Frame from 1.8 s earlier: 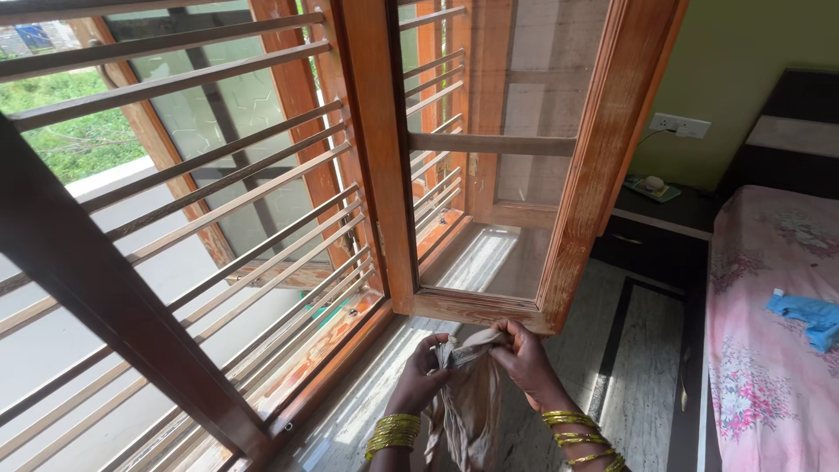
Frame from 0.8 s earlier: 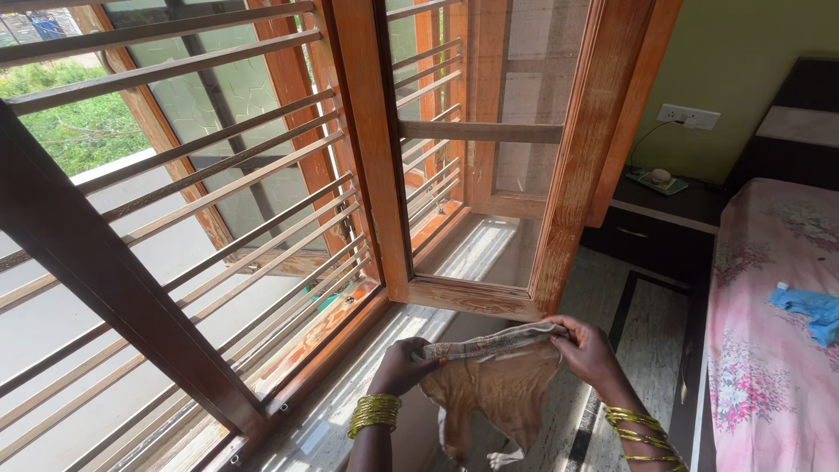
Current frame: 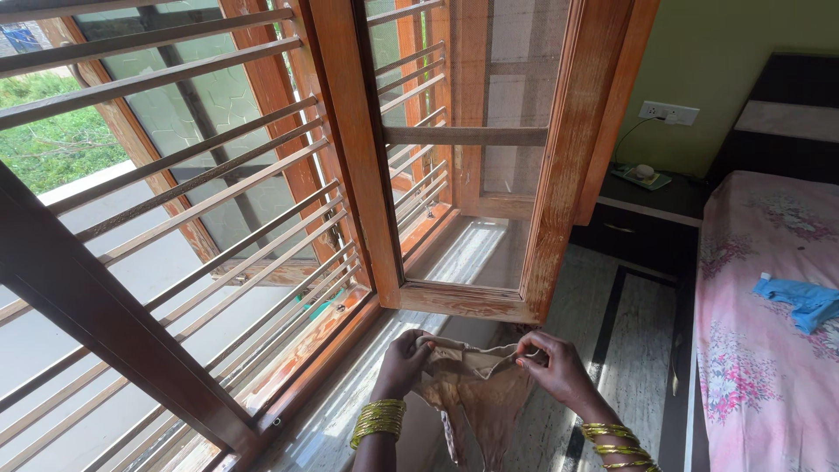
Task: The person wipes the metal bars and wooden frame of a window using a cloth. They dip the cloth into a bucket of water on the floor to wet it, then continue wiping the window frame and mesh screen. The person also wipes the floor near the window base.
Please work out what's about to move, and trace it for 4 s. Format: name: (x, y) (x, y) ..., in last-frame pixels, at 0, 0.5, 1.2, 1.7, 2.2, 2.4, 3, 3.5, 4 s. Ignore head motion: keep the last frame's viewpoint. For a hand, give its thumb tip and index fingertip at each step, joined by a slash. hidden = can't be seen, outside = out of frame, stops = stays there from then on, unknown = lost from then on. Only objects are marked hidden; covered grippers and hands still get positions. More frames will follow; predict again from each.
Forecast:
ragged beige cloth: (475, 391) (446, 395) (476, 415) (477, 419) (478, 406) (471, 404) (480, 367) (418, 397) (376, 430)
left hand: (433, 344)/(432, 339) (407, 347)/(400, 346) (422, 396)/(411, 393) (407, 396)/(395, 399) (397, 390)/(401, 381) (393, 386)/(401, 379) (408, 347)/(407, 333) (435, 375)/(421, 336) (373, 385)/(362, 374)
right hand: (518, 361)/(515, 350) (512, 374)/(503, 372) (527, 370)/(545, 372) (531, 388)/(559, 386) (544, 364)/(544, 361) (542, 349)/(540, 342) (556, 308)/(551, 300) (443, 335)/(438, 326) (389, 367)/(383, 357)

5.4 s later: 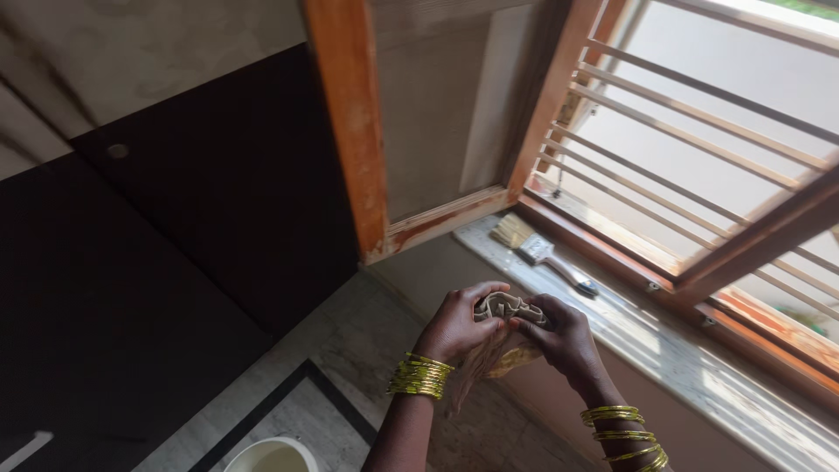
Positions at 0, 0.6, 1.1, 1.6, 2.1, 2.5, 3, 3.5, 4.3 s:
ragged beige cloth: (499, 333) (361, 353) (295, 376) (213, 411) (218, 437) (219, 454) (207, 467) (152, 466) outside
left hand: (503, 320)/(506, 284) (351, 323)/(346, 312) (267, 360)/(251, 341) (205, 408)/(156, 396) (204, 444)/(191, 440) (209, 465)/(199, 463) outside (159, 462)/(140, 465) (210, 469)/outside
right hand: (515, 323)/(522, 307) (362, 332)/(360, 308) (289, 360)/(270, 340) (212, 397)/(189, 384) (226, 423)/(195, 417) (222, 450)/(193, 441) (209, 458)/(189, 456) (164, 471)/(134, 465) (184, 468)/(192, 457)

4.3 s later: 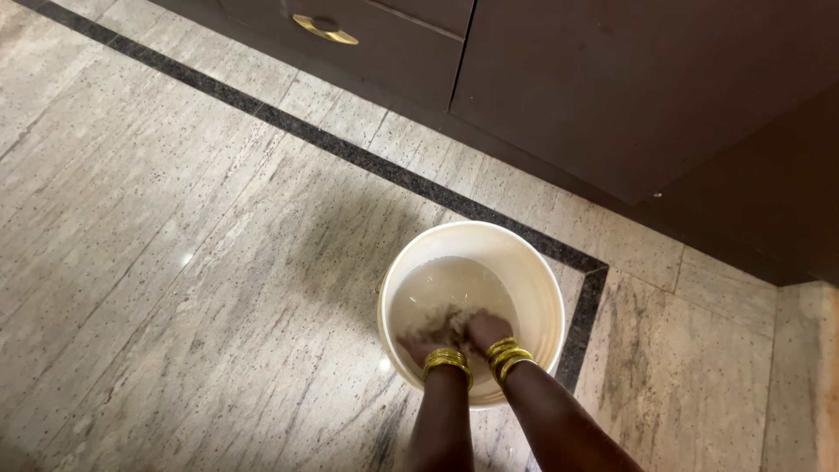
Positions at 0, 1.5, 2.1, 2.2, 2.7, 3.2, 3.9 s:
ragged beige cloth: (448, 328) (483, 379) (508, 344) (519, 334) (563, 341) (589, 324) (570, 362)
left hand: (459, 340)/(444, 308) (460, 376)/(452, 354) (510, 359)/(503, 317) (524, 346)/(505, 305) (562, 308)/(569, 302) (549, 301)/(564, 298) (571, 339)/(581, 341)
right hand: (459, 311)/(470, 311) (526, 402)/(524, 374) (514, 357)/(511, 310) (526, 355)/(517, 306) (575, 385)/(569, 339) (653, 373)/(651, 338) (624, 315)/(611, 307)

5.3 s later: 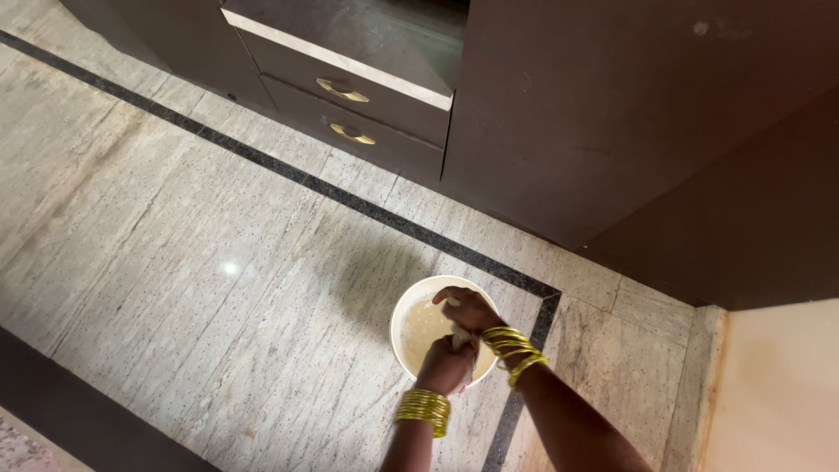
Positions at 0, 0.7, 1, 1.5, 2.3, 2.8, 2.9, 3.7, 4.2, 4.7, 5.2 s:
ragged beige cloth: (460, 333) (456, 313) (447, 301) (443, 296) (473, 310) (477, 330) (472, 330) (483, 313) (490, 303) (489, 331) (656, 340)
left hand: (473, 338)/(468, 342) (455, 312)/(465, 323) (465, 321)/(454, 320) (436, 310)/(444, 319) (476, 277)/(478, 292) (517, 353)/(496, 350) (514, 363)/(491, 360) (510, 329)/(506, 327) (467, 339)/(473, 313) (487, 279)/(470, 286) (642, 274)/(634, 282)
right hand: (441, 308)/(435, 298) (452, 260)/(445, 257) (431, 270)/(423, 271) (428, 257)/(423, 255) (460, 278)/(447, 279) (407, 297)/(402, 305) (406, 305)/(402, 313) (421, 304)/(415, 308) (509, 260)/(494, 262) (493, 338)/(491, 297) (673, 333)/(661, 317)

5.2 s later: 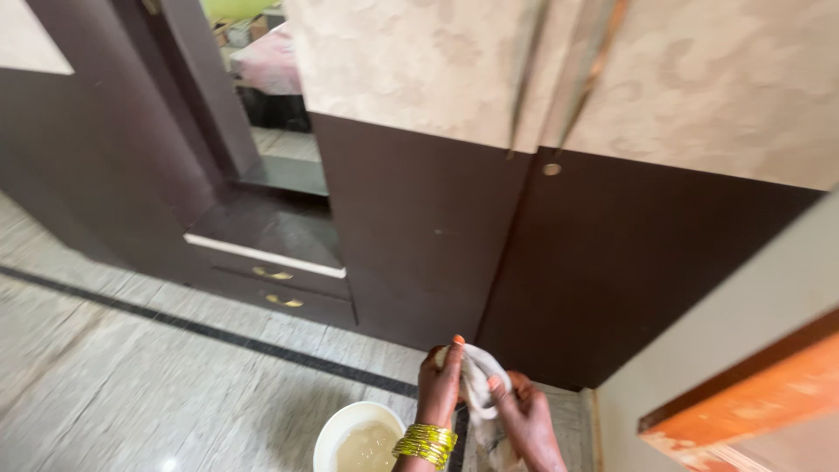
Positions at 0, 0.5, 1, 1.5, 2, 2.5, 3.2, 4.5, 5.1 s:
ragged beige cloth: (481, 391) (600, 368) (674, 426) outside outside outside hidden hidden hidden
left hand: (459, 341)/(463, 349) (585, 360)/(583, 350) (676, 446)/(697, 419) outside outside unknown
right hand: (493, 385)/(494, 377) (637, 380)/(643, 367) (701, 431)/(755, 424) outside outside unknown

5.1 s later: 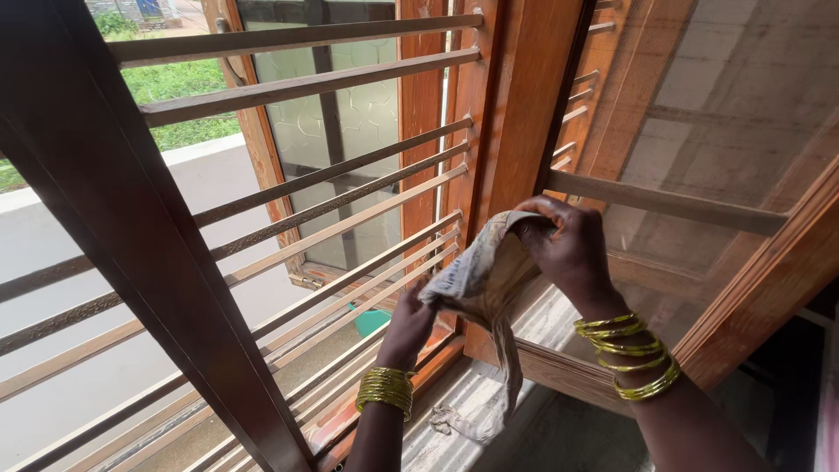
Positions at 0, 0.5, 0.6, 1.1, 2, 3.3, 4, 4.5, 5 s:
ragged beige cloth: (488, 282) (502, 257) (511, 253) (506, 341) (567, 330) (577, 315) (530, 297) outside (515, 254)
left hand: (449, 294)/(453, 285) (466, 300)/(460, 287) (470, 308)/(465, 289) (480, 299)/(495, 289) (485, 333)/(478, 319) (529, 344)/(518, 293) (512, 288)/(519, 270) (467, 246)/(472, 231) (488, 200)/(475, 182)
right hand: (519, 224)/(518, 213) (553, 159)/(562, 160) (571, 150)/(580, 156) (555, 349)/(551, 340) (614, 294)/(610, 279) (636, 290)/(646, 285) (540, 341)/(545, 285) (579, 33)/outside (530, 267)/(500, 261)

